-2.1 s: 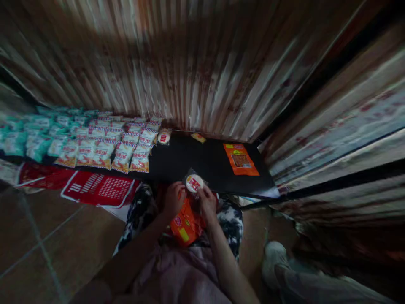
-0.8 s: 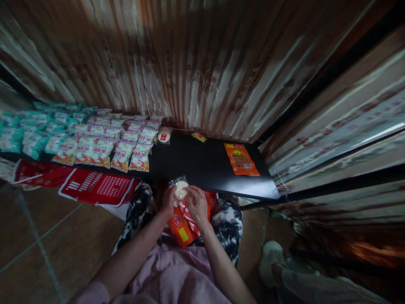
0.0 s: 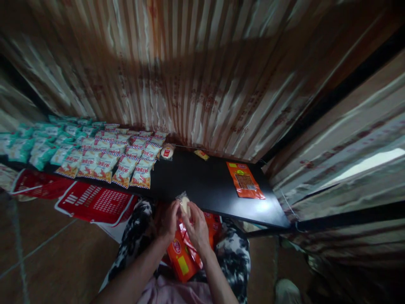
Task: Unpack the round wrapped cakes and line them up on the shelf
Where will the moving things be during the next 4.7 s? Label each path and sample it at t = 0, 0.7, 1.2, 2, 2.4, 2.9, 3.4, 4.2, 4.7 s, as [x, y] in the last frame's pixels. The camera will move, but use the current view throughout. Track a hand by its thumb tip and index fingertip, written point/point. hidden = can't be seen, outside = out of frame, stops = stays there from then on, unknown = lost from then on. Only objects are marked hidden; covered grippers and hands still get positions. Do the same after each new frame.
round wrapped white cake with red label: [184, 205] [191, 203] [185, 202] [174, 179] [172, 169] [169, 161] [168, 158] stops
left hand: [178, 201]/[181, 202] [185, 206]/[186, 205] [178, 203]/[180, 202] [166, 182]/[169, 180] [167, 173]/[170, 169] [168, 167]/[167, 161] stops
right hand: [185, 214]/[187, 205] [194, 207]/[188, 206] [190, 205]/[188, 204] [180, 181]/[180, 180] [177, 172]/[178, 171] [174, 163]/[173, 162] [174, 160]/[174, 159] [172, 158]/[174, 155] [172, 159]/[175, 155]

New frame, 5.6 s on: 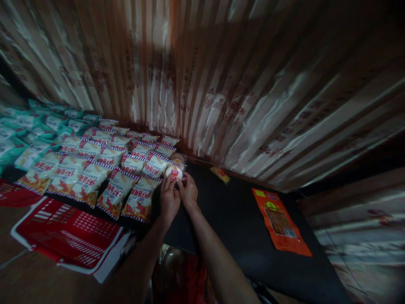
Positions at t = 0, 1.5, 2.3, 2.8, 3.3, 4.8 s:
bunch of orange snack packets: [194, 280] [197, 267] [195, 272] [198, 273] [205, 275] [211, 284]
left hand: [174, 189]/[177, 179] outside outside/[173, 294] [182, 276]/[182, 263] [174, 276]/[176, 267] unknown
right hand: [179, 179]/[183, 173] [201, 301]/[207, 278] outside/[207, 284] outside/[204, 284] outside/[184, 287] outside/[197, 292]

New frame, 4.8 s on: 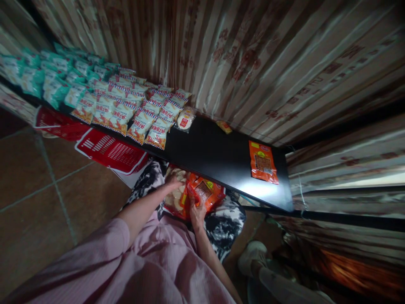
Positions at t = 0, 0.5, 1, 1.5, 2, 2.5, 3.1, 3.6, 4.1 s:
round wrapped white cake with red label: hidden [179, 192] [180, 189] [185, 187] [188, 187] [186, 186] [182, 188] [178, 183] [182, 189]
right hand: [194, 197]/[194, 194] [190, 198]/[191, 194] [175, 207]/[181, 193] [191, 197]/[189, 193] [197, 194]/[197, 195] [196, 194]/[194, 194] [190, 191]/[187, 191] [189, 192]/[187, 190] [186, 195]/[186, 194]

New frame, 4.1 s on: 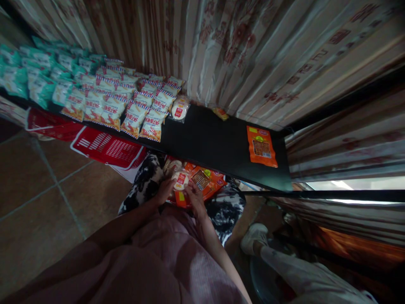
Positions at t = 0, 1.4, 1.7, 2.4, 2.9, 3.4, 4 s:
round wrapped white cake with red label: [181, 180] [185, 183] [186, 188] [187, 185] [187, 184] [190, 179] [179, 179]
left hand: [177, 179]/[179, 184] [181, 186]/[179, 187] [182, 189]/[182, 189] [186, 176]/[183, 179] [180, 178]/[180, 177] [186, 178]/[186, 179] [185, 183]/[186, 184]
right hand: [185, 185]/[186, 184] [193, 184]/[195, 181] [193, 182]/[192, 179] [193, 184]/[193, 184] [193, 183]/[192, 181] [192, 181]/[191, 178] [180, 187]/[180, 180]

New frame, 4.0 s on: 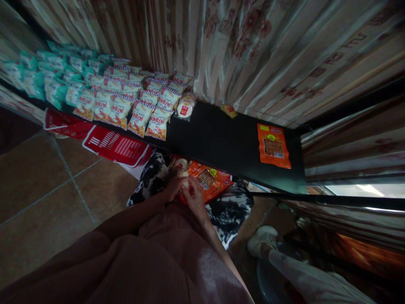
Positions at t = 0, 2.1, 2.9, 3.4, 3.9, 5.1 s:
round wrapped white cake with red label: [184, 178] [190, 170] [191, 159] [188, 148] [187, 138] [184, 115]
left hand: [190, 183]/[191, 183] [190, 172]/[190, 163] [185, 162]/[188, 155] [181, 152]/[182, 147] [179, 146]/[182, 141] [184, 128]/[185, 122]
right hand: [184, 187]/[185, 179] [191, 178]/[190, 168] [198, 163]/[198, 160] [195, 153]/[197, 148] [193, 143]/[192, 142] [190, 121]/[190, 120]

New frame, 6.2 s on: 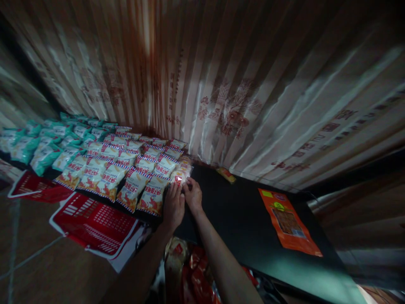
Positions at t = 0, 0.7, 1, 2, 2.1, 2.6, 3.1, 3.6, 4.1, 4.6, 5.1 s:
round wrapped white cake with red label: hidden hidden hidden hidden hidden [177, 265] [180, 279] [184, 290] [189, 282] [189, 273] [183, 270]
left hand: [182, 196]/[182, 185] [181, 196]/[183, 186] [181, 201]/[185, 192] [181, 278]/[184, 258] [180, 275]/[182, 257] [178, 284]/[181, 260] [177, 281]/[182, 260] [176, 288]/[177, 265] [178, 280]/[178, 263] [180, 274]/[181, 263] [176, 269]/[180, 258]
right hand: [185, 184]/[186, 179] [188, 187]/[189, 179] [190, 196]/[188, 190] [183, 271]/[178, 260] [182, 270]/[178, 257] [178, 270]/[176, 263] [191, 274]/[186, 266] [198, 281]/[194, 273] [203, 279]/[198, 266] [196, 284]/[192, 270] [192, 290]/[185, 277]

